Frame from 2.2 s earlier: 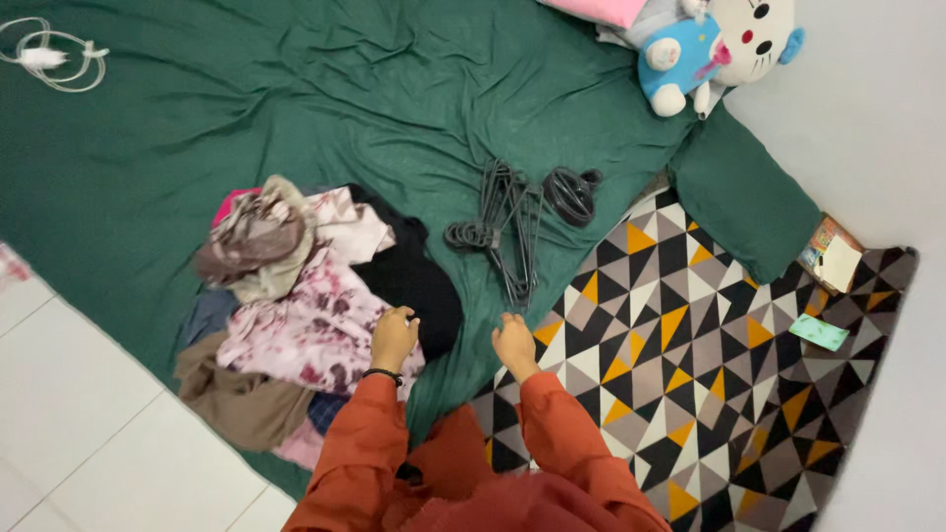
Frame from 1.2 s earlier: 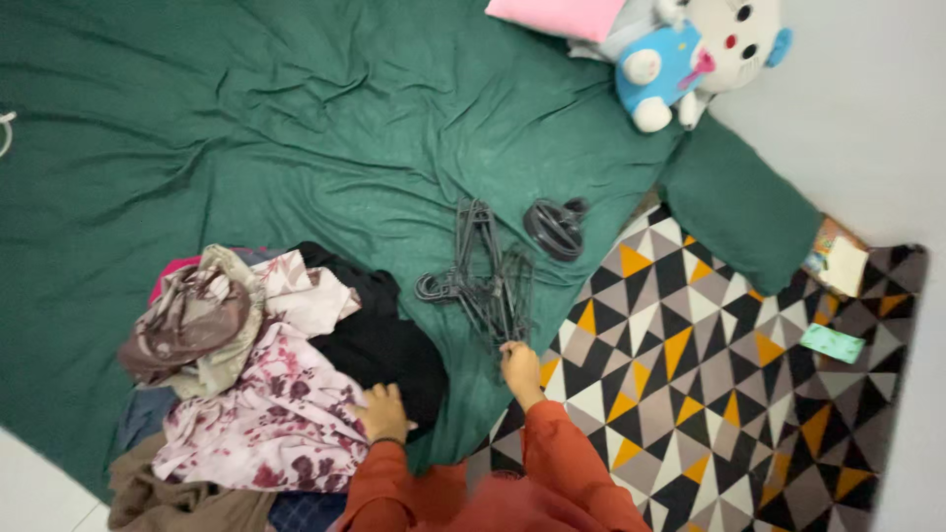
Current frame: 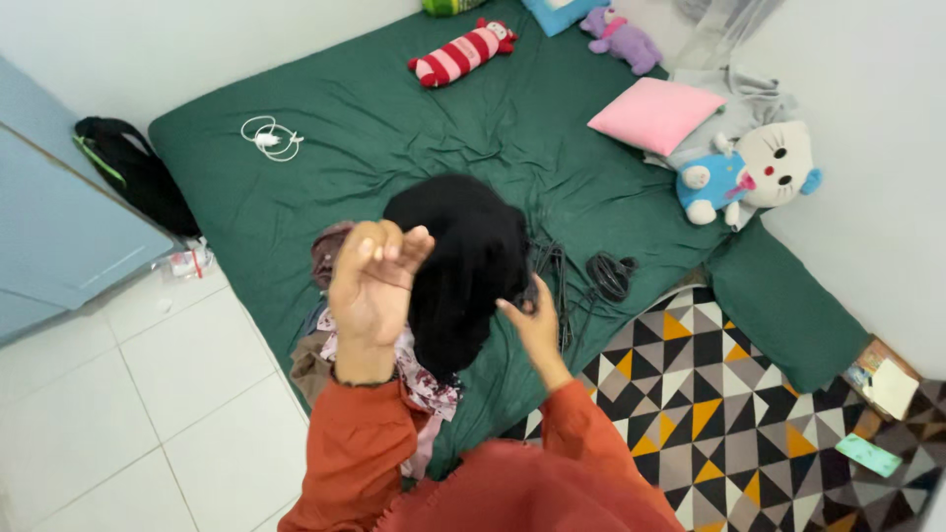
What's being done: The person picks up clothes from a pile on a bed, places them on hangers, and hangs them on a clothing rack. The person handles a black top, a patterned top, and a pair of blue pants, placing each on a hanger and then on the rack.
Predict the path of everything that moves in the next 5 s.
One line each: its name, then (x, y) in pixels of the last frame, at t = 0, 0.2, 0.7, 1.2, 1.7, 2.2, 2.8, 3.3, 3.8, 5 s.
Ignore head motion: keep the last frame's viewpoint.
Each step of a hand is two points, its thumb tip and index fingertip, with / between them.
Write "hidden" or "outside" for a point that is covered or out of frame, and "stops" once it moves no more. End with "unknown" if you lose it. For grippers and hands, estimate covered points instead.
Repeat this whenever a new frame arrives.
black long-sleeved top: (458, 266) (433, 321) (433, 321) (433, 321) (428, 305) (428, 310) (452, 345) (562, 343) (523, 347) (428, 339)
black plastic hanger: (525, 282) (503, 265) (509, 305) (472, 338) (497, 314) (513, 330) (530, 319) (683, 242) (778, 315) (646, 241)
left hand: (367, 239)/(377, 253) (360, 227)/(372, 240) (372, 371)/(378, 374) (380, 421)/(384, 419) (413, 320)/(386, 308) (444, 368)/(440, 362) (497, 340)/(495, 333) (521, 382)/(508, 333) (417, 267)/(426, 238) (280, 248)/(231, 201)
right hand: (506, 304)/(526, 280) (486, 279)/(483, 279) (514, 328)/(510, 327) (495, 361)/(489, 356) (511, 355)/(508, 349) (522, 370)/(520, 363) (507, 353)/(524, 354) (643, 336)/(646, 344) (724, 366)/(729, 400) (615, 299)/(621, 313)

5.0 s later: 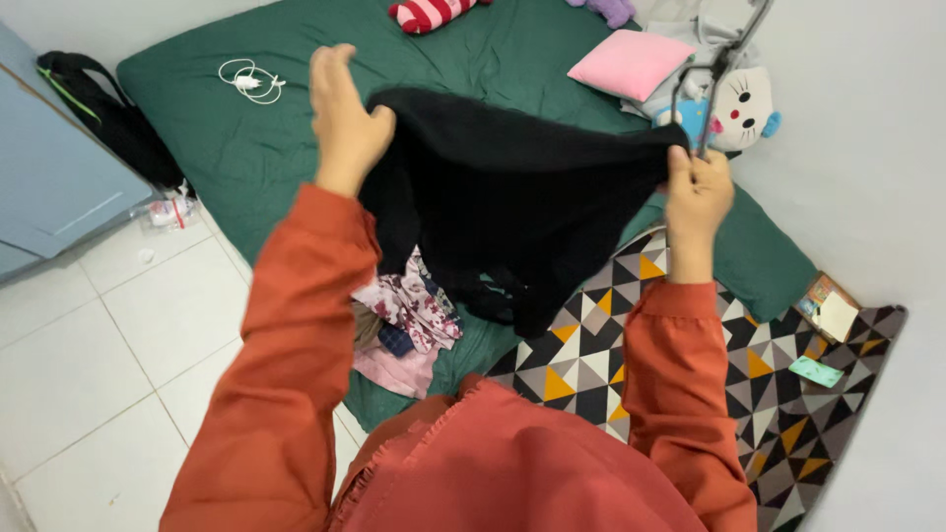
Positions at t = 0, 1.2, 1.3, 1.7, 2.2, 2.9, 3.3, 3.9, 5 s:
black long-sleeved top: (503, 199) (511, 181) (477, 186) (504, 234) (546, 234) (525, 166) (476, 267) (390, 243) (368, 230)
black plastic hanger: (707, 96) (562, 233) (555, 239) (551, 184) (542, 138) (555, 229) (557, 193) (467, 126) (603, 175)
left hand: (377, 104)/(346, 46) (503, 117)/(495, 94) (439, 107)/(430, 96) (382, 199)/(372, 186) (534, 213)/(531, 198) (482, 146)/(492, 123) (444, 281)/(456, 274) (402, 240)/(407, 214) (275, 147)/(287, 135)
right hand: (675, 152)/(675, 170) (515, 267)/(517, 266) (543, 267)/(541, 249) (584, 224)/(581, 208) (584, 214)/(582, 180) (560, 245)/(556, 238) (530, 217)/(531, 215) (460, 202)/(465, 196) (549, 231)/(560, 234)

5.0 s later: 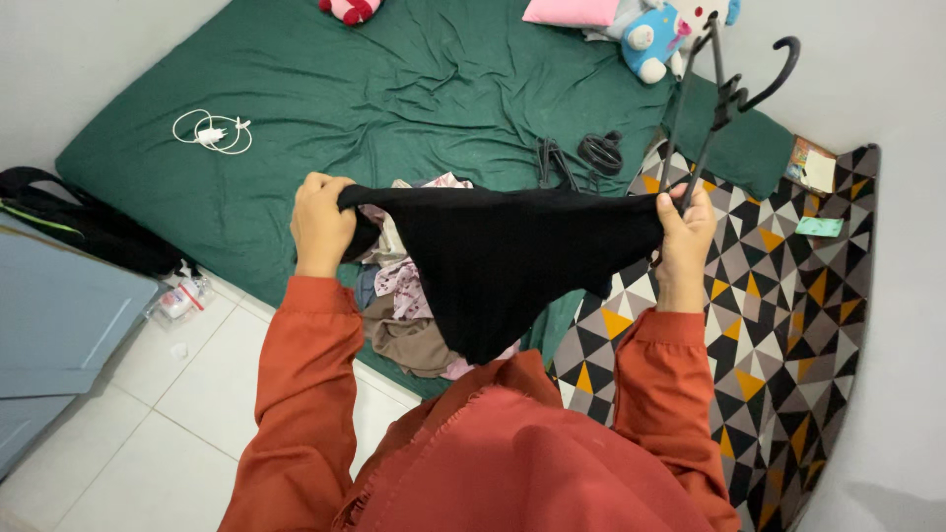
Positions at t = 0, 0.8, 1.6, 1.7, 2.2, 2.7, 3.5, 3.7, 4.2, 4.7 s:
black long-sleeved top: (500, 259) (500, 290) (505, 273) (505, 271) (488, 264) (489, 258) (502, 291) (498, 279) (475, 272) (483, 283)
black plastic hanger: (707, 126) (604, 122) (660, 158) (657, 161) (573, 200) (563, 175) (650, 188) (651, 195) (589, 258) (540, 276)
left hand: (346, 205)/(353, 188) (460, 273)/(451, 251) (480, 220)/(494, 202) (483, 216)/(494, 204) (473, 194)/(487, 173) (530, 299)/(543, 260) (441, 251)/(465, 244) (441, 208)/(466, 183) (461, 191)/(468, 161) (471, 208)/(481, 180)
right hand: (660, 195)/(673, 195) (597, 199)/(598, 197) (629, 218)/(637, 220) (624, 216)/(634, 218) (551, 240)/(563, 244) (536, 228)/(552, 222) (590, 259)/(615, 252) (595, 281)/(612, 273) (616, 287)/(611, 285) (559, 292)/(566, 304)

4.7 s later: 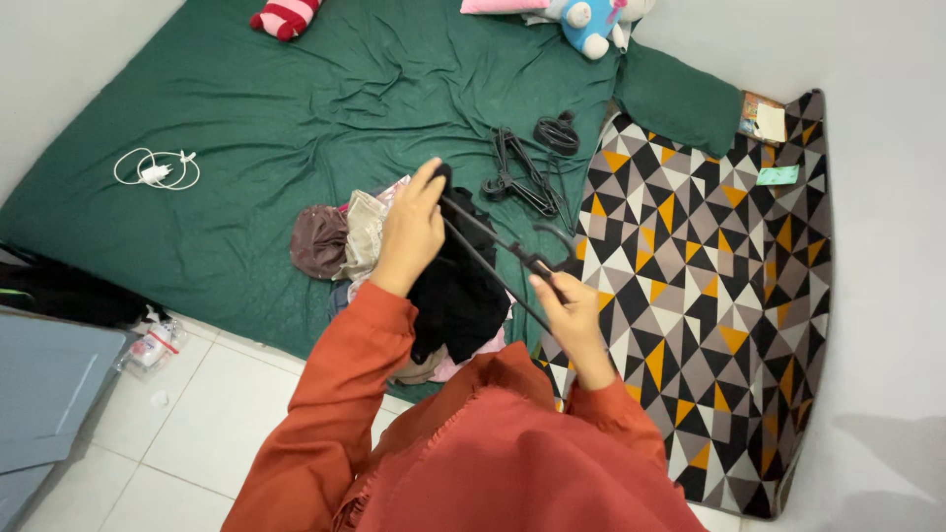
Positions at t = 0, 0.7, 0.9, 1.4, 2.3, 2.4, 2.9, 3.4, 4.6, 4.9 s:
black long-sleeved top: (458, 281) (480, 258) (475, 276) (458, 273) (447, 275) (457, 280) (460, 282) (472, 287) (471, 290) (497, 267)
black plastic hanger: (514, 266) (533, 237) (519, 236) (504, 201) (452, 197) (458, 208) (444, 212) (450, 235) (478, 231) (484, 215)
left hand: (435, 208)/(441, 178) (480, 225)/(491, 196) (487, 217)/(502, 183) (454, 200)/(456, 174) (406, 209)/(404, 181) (407, 219)/(406, 194) (385, 214)/(388, 195) (397, 236)/(398, 216) (434, 240)/(429, 220) (447, 235)/(443, 218)
right hand: (536, 279)/(544, 290) (549, 252)/(545, 248) (546, 253)/(541, 254) (642, 224)/(638, 214) (541, 224)/(537, 223) (573, 219)/(576, 214) (614, 237)/(590, 221) (583, 262)/(579, 242) (552, 249)/(552, 227) (481, 276)/(477, 258)

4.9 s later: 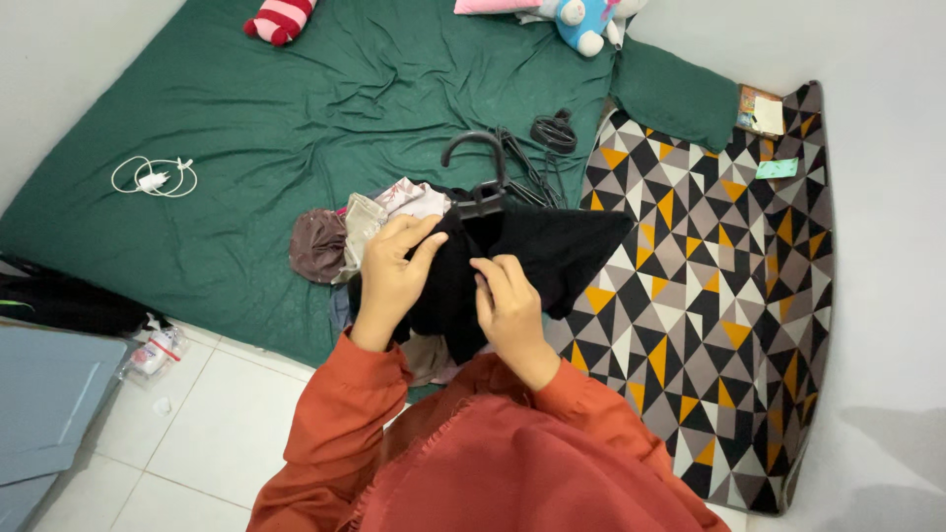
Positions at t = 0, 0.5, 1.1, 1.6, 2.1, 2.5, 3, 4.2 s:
black long-sleeved top: (495, 266) (489, 285) (545, 311) (666, 396) (755, 470) (789, 523) outside outside
black plastic hanger: (480, 214) (484, 233) (517, 252) (691, 331) (868, 483) outside outside outside
left hand: (444, 236)/(439, 219) (431, 245)/(425, 224) (457, 248)/(457, 228) (633, 297)/(644, 274) (830, 424)/(847, 408) (916, 508)/(935, 503) (931, 432)/outside outside
right hand: (479, 276)/(474, 258) (596, 251)/(654, 220) (735, 282)/(720, 271) (856, 455)/(906, 452) outside outside outside outside

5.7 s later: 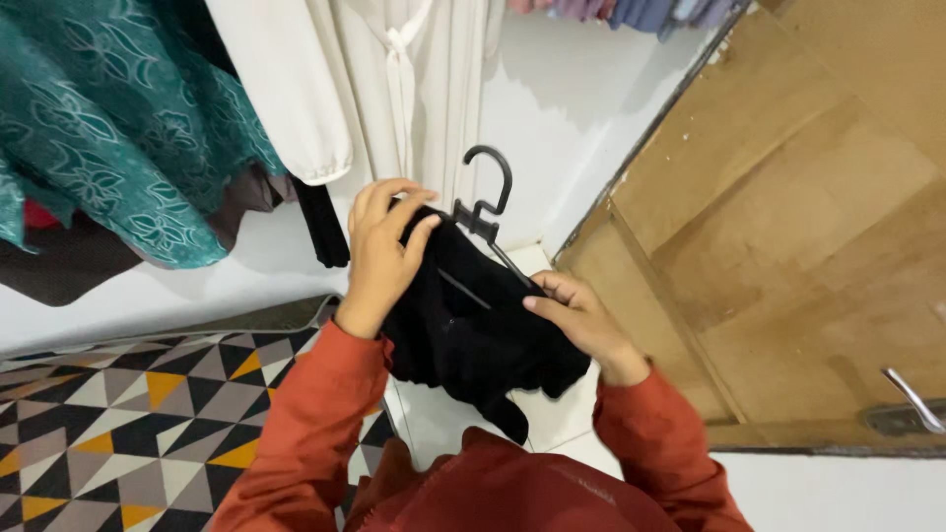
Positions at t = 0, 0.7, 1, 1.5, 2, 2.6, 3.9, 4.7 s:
black long-sleeved top: (466, 325) (418, 337) (381, 351) (327, 306) (290, 164) outside outside outside
black plastic hanger: (470, 244) (429, 245) (411, 259) (280, 198) (205, 15) outside outside outside
left hand: (433, 220)/(428, 199) (395, 319)/(396, 282) (327, 348)/(336, 307) (207, 242)/(188, 233) (129, 57)/(105, 32) outside outside outside
right hand: (531, 298)/(522, 295) (461, 265)/(459, 244) (459, 244)/(460, 228) (402, 184)/(408, 170) (345, 33)/(345, 6) outside outside outside

